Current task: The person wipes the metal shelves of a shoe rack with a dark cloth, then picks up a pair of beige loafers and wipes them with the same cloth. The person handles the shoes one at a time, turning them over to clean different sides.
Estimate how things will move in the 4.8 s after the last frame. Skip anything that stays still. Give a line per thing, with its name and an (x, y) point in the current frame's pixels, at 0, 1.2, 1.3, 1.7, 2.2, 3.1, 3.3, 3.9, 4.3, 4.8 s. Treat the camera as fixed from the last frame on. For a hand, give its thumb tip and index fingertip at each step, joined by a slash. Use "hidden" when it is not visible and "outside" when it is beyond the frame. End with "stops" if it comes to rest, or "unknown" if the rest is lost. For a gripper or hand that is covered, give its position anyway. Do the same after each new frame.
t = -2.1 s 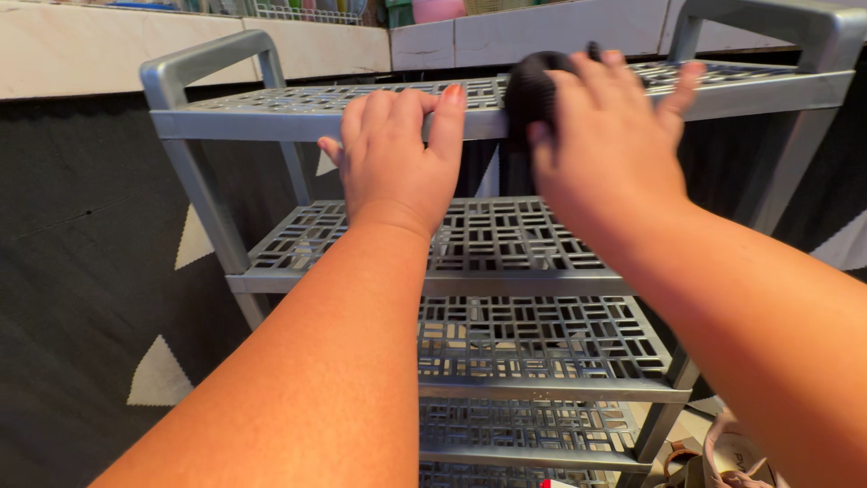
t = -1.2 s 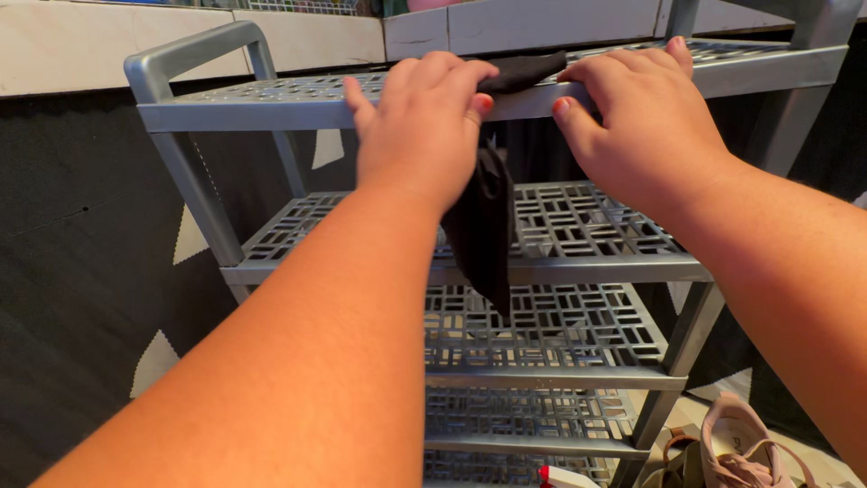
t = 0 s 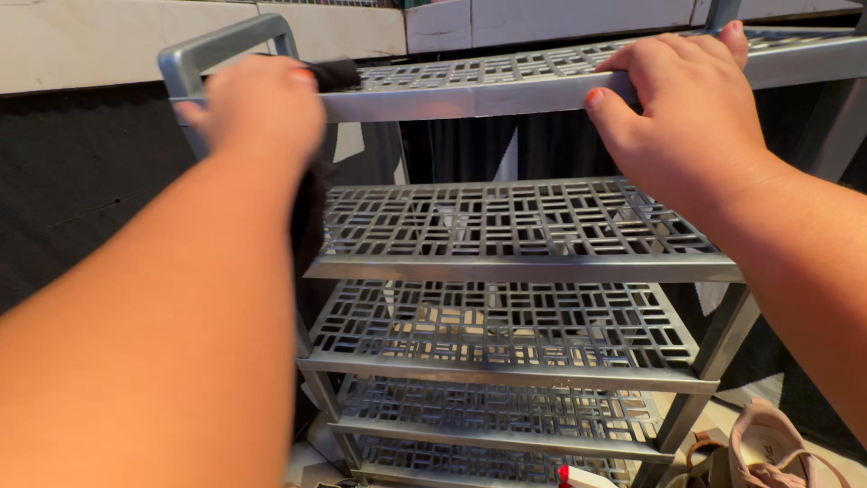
black cleaning cloth: (317, 149) (584, 197) (571, 177) (654, 176) (835, 86) (773, 219) (745, 257) (770, 217) (747, 241) (684, 287)
left hand: (299, 74)/(307, 79) outside/(613, 21) outside/(536, 13) (506, 76)/(495, 95) (499, 79)/(491, 97) (504, 78)/(493, 98) (504, 77)/(495, 94) (502, 75)/(491, 95) (502, 74)/(494, 79) (493, 188)/(485, 110)
right hand: (598, 95)/(611, 75) (574, 127)/(606, 51) (591, 115)/(615, 23) (688, 75)/(676, 54) outside (796, 166)/outside (768, 218)/(844, 200) (798, 163)/(866, 151) (775, 228)/(836, 187) (675, 233)/(676, 209)

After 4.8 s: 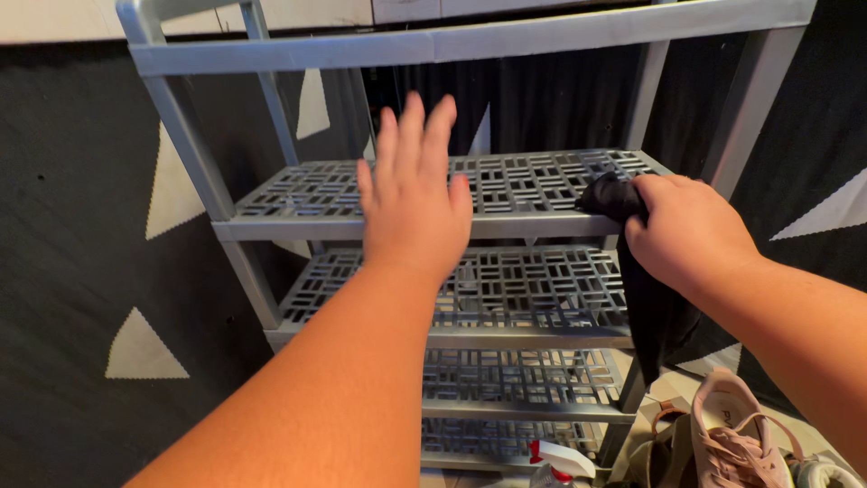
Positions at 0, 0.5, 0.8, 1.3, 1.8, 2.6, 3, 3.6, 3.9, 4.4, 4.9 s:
black cleaning cloth: (648, 271) (605, 197) (528, 277) (513, 415) (605, 382) (597, 363) (492, 385) (554, 394) (561, 383) (484, 427) (508, 427)
left hand: (462, 177)/(451, 99) (446, 252)/(444, 195) (477, 322)/(475, 305) (476, 421)/(472, 414) (452, 444)/(445, 394) (436, 441)/(447, 405) (437, 445)/(449, 404) (417, 414)/(405, 416) (421, 394)/(424, 402) (417, 442)/(393, 417) (420, 474)/(406, 434)
right hand: (637, 219)/(638, 197) (643, 117)/(643, 82) (556, 248)/(564, 216) (517, 416)/(508, 374) (591, 425)/(606, 365) (615, 390)/(586, 352) (517, 417)/(486, 390) (577, 418)/(557, 387) (585, 416)/(560, 387) (513, 457)/(489, 437) (513, 438)/(507, 426)

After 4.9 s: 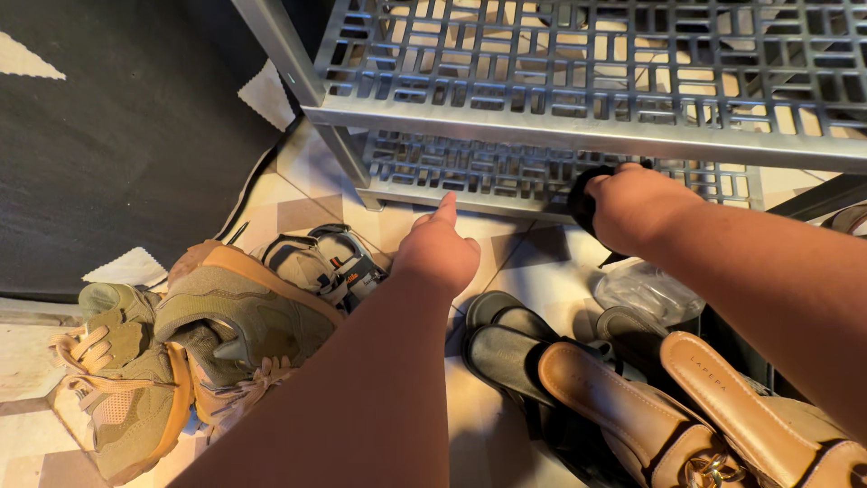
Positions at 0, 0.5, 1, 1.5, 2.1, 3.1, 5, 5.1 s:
black cleaning cloth: (593, 198) (559, 179) (592, 198) (583, 202) (575, 201) (543, 203) (629, 205) (603, 194)
left hand: (466, 243)/(444, 194) (465, 249)/(444, 202) (449, 233)/(428, 191) (440, 195)/(439, 117) (436, 195)/(465, 107) (447, 189)/(475, 117) (453, 193)/(482, 121) (476, 186)/(482, 122)
right hand: (602, 212)/(589, 197) (544, 217)/(551, 174) (579, 223)/(617, 191) (562, 245)/(567, 198) (567, 244)/(577, 201) (504, 234)/(524, 195) (642, 263)/(644, 232) (567, 251)/(577, 203)

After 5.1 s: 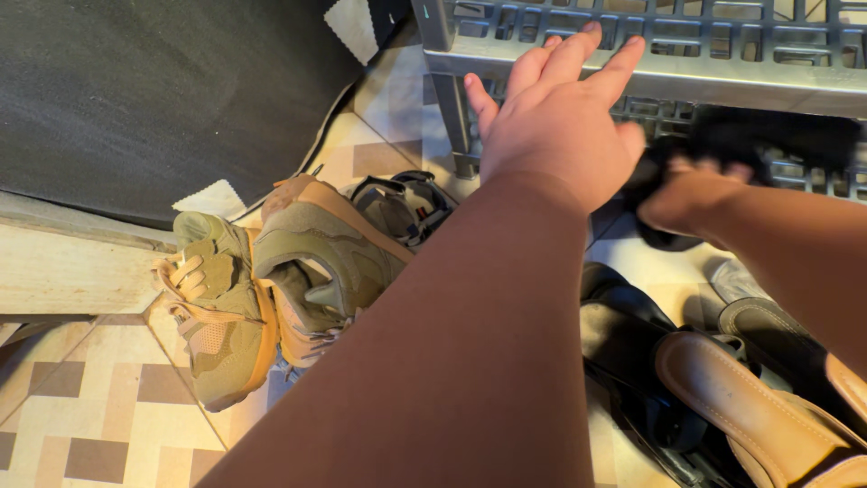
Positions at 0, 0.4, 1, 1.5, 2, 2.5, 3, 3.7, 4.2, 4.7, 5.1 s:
black cleaning cloth: (732, 156) (710, 163) (675, 152) (656, 148) (627, 184) (630, 199) (702, 124) (628, 201) (798, 11) outside outside
left hand: (614, 127)/(635, 42) (649, 55)/(636, 39) (643, 61)/(638, 32) (645, 66)/(640, 33) (638, 72)/(636, 41) (643, 74)/(641, 35) (636, 75)/(632, 37) (627, 60)/(622, 33) (625, 77)/(599, 39) (630, 94)/(598, 40) (622, 99)/(596, 41)
right hand: (673, 221)/(689, 167) (670, 205)/(701, 178) (652, 207)/(659, 157) (589, 203)/(598, 147) (622, 188)/(627, 194) (624, 171)/(603, 178) (555, 199)/(558, 192) (663, 153)/(675, 137) (796, 55)/outside (841, 49)/outside outside

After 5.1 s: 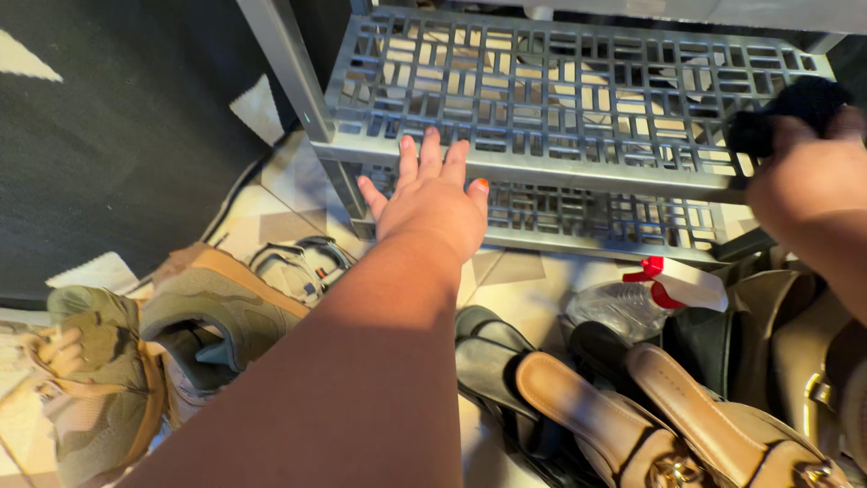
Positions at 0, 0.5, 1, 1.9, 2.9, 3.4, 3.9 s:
black cleaning cloth: (793, 115) (574, 114) (726, 127) (735, 124) (456, 83) (555, 112) (395, 92)
left hand: (475, 184)/(457, 142) (476, 185)/(460, 141) (481, 187)/(461, 143) (478, 185)/(462, 143) (452, 153)/(450, 128) (565, 184)/(563, 135) (433, 135)/(405, 93)
right hand: (759, 164)/(750, 127) (600, 156)/(572, 124) (714, 174)/(714, 131) (719, 178)/(716, 128) (635, 184)/(658, 145) stops

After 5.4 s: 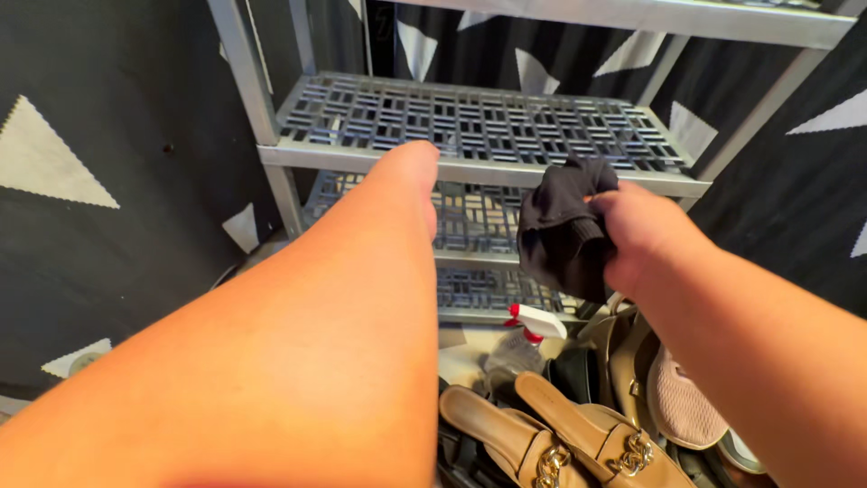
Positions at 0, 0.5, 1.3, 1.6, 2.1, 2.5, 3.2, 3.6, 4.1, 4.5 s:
black cleaning cloth: (566, 228) (640, 136) (618, 112) (478, 101) (625, 115) (564, 113) (571, 108) (596, 124) (503, 123) (549, 233)
left hand: (428, 132)/(423, 156) (362, 96)/(381, 115) (363, 131)/(368, 141) (364, 130)/(370, 140) (370, 126)/(358, 132) (455, 111)/(437, 80) (437, 124)/(426, 103) (440, 126)/(427, 107) (448, 125)/(416, 101) (530, 189)/(525, 203)
right hand: (579, 187)/(569, 169) (630, 107)/(651, 101) (615, 135)/(630, 120) (471, 131)/(474, 103) (617, 145)/(618, 108) (561, 147)/(556, 115) (577, 143)/(567, 110) (620, 154)/(595, 124) (537, 152)/(517, 122) (562, 187)/(529, 193)

